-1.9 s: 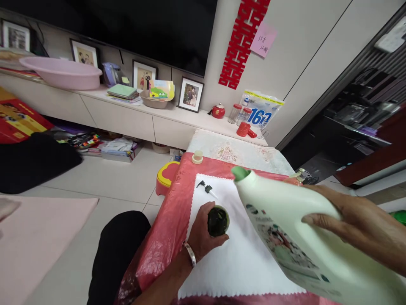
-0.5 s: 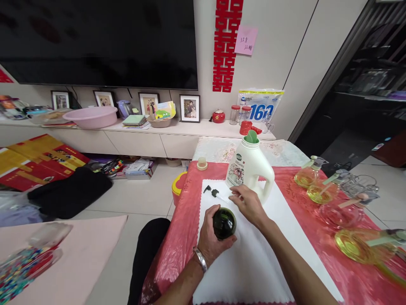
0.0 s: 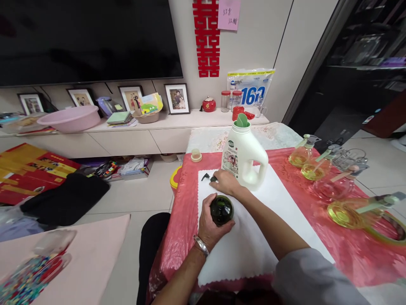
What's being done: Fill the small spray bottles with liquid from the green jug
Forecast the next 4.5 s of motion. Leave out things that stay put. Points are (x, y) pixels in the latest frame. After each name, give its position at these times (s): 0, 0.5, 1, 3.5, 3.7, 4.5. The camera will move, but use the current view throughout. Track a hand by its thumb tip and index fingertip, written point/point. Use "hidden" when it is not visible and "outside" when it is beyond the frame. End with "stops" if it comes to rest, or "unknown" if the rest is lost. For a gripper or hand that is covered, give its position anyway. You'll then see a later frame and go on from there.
black spray nozzle with tube: (211, 179) (246, 166) (221, 193) hidden (221, 199) (216, 198)
left hand: (232, 220)/(214, 196) (234, 221)/(214, 195) (233, 219)/(215, 196) (161, 174)/(143, 164) (202, 189)/(187, 177) unknown
right hand: (208, 181)/(211, 176) (243, 175)/(240, 160) (221, 202)/(222, 203) unknown

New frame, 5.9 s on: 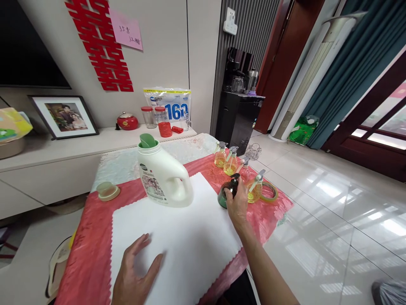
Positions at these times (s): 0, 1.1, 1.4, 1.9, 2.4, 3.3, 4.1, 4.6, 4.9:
left hand: (160, 253)/(145, 236) (156, 252)/(152, 242) (153, 256)/(160, 247) (152, 273)/(156, 242) (134, 291)/(121, 261) outside/(101, 286) outside/(117, 280) outside/(120, 279) outside/(121, 278)
right hand: (227, 187)/(237, 176) (215, 229)/(222, 210) (165, 255)/(161, 241) (169, 247)/(168, 233) (158, 290)/(159, 253) (182, 272)/(179, 243) (183, 276)/(177, 241) stops

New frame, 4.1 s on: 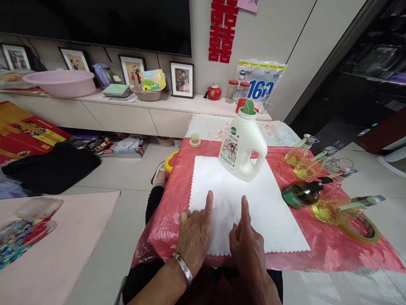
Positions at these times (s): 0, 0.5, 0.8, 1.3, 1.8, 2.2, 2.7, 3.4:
pale green detergent jug: (242, 143) (242, 143) (242, 143) (242, 143) (241, 148) (249, 151) (242, 171) (237, 167)
left hand: (198, 219)/(208, 196) (197, 219)/(210, 197) (198, 218)/(211, 197) (206, 208)/(214, 194) (205, 201)/(205, 187) stops
right hand: (239, 227)/(246, 200) (239, 227)/(246, 201) (239, 226)/(246, 200) (243, 208)/(248, 192) (252, 154)/(255, 154) (265, 158)/(265, 159) (258, 179)/(258, 177) (256, 187)/(256, 181)

